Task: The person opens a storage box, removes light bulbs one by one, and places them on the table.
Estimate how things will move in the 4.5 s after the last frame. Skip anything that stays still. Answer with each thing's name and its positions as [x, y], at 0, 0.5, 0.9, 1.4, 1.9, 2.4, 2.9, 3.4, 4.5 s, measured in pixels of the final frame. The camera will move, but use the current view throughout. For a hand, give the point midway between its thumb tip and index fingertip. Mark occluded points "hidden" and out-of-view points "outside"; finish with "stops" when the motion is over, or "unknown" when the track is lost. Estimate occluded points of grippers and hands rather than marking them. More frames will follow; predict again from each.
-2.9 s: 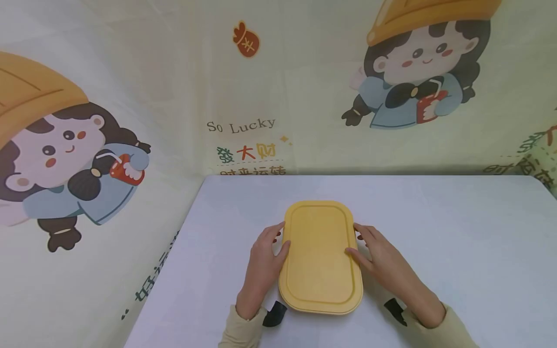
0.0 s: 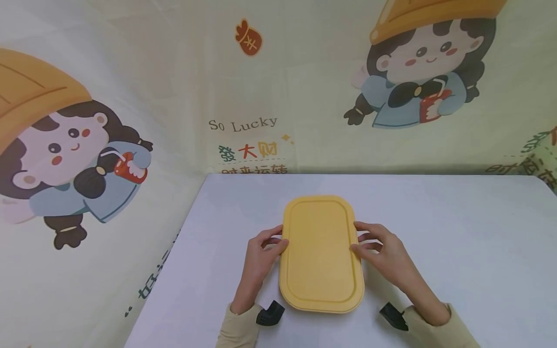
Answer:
yellow plastic lid: [320, 251] [317, 251] [311, 250] [301, 250] [295, 250] [289, 249] [278, 247] [268, 246] [251, 245]
left hand: [285, 235] [282, 234] [275, 234] [266, 233] [260, 234] [254, 233] [245, 233] [237, 234] [223, 236]
right hand: [354, 237] [352, 237] [345, 237] [334, 235] [328, 236] [322, 235] [310, 233] [297, 232] [275, 231]

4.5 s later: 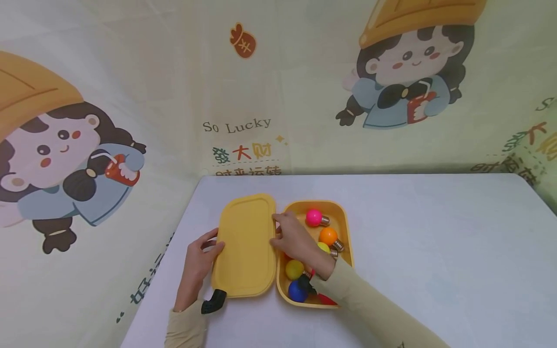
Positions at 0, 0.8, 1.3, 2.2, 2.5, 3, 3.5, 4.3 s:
yellow plastic lid: [246, 245] [239, 247] stops
left hand: [218, 237] [212, 242] [208, 243] [210, 240] [215, 235] [234, 227] [254, 227] [281, 231]
right hand: [270, 230] [260, 240] [259, 246] [255, 238] [259, 236] [275, 228] [292, 225] [310, 220]

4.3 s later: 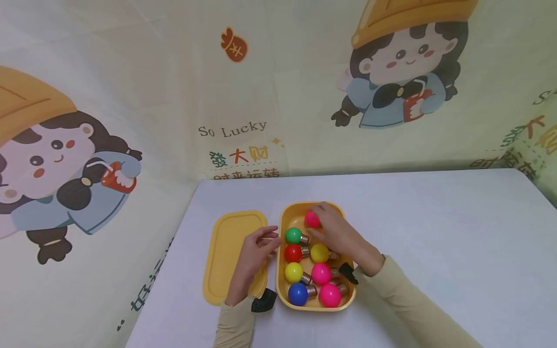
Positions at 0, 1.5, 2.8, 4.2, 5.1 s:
pink light bulb: [313, 219] [310, 222] [313, 217] [342, 207] [351, 209]
right hand: [308, 222] [309, 225] [310, 224] [342, 212] [351, 212]

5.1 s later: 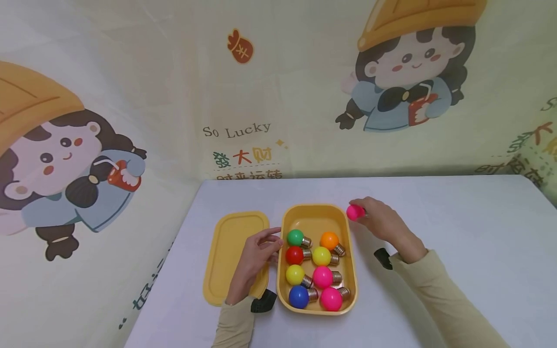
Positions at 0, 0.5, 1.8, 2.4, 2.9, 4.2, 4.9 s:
right hand: [355, 215] [358, 217] [354, 215] [342, 221] [331, 233] [327, 244] [321, 245]

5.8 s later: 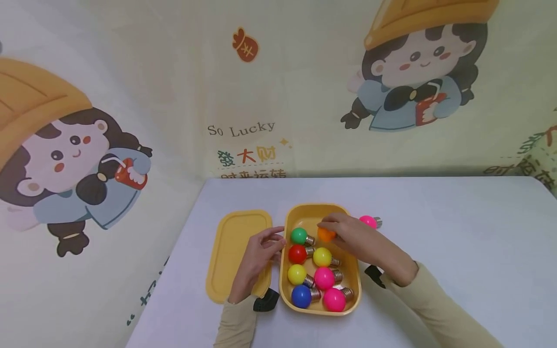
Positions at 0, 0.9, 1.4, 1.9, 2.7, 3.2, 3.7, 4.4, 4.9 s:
orange light bulb: [327, 233] [348, 230] [361, 231] [370, 234] [370, 245] [372, 246] [370, 246] [378, 268] [378, 268]
right hand: [327, 240] [348, 237] [359, 237] [368, 241] [369, 250] [371, 251] [370, 250] [356, 246] [333, 254]

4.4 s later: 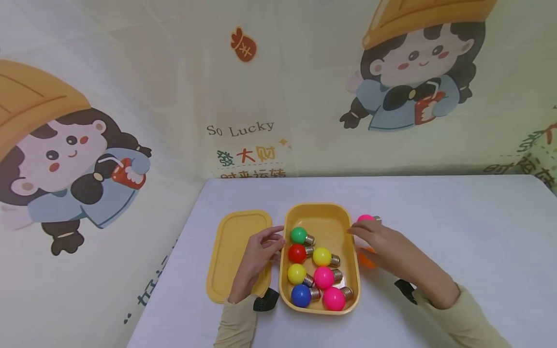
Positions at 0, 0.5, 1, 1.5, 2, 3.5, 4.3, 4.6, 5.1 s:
yellow light bulb: [324, 257] [324, 257] [322, 256] [321, 255] [322, 256] [356, 235] [371, 238] stops
right hand: [355, 245] [333, 254] [321, 262] [319, 262] [322, 264] [358, 241] [374, 246] stops

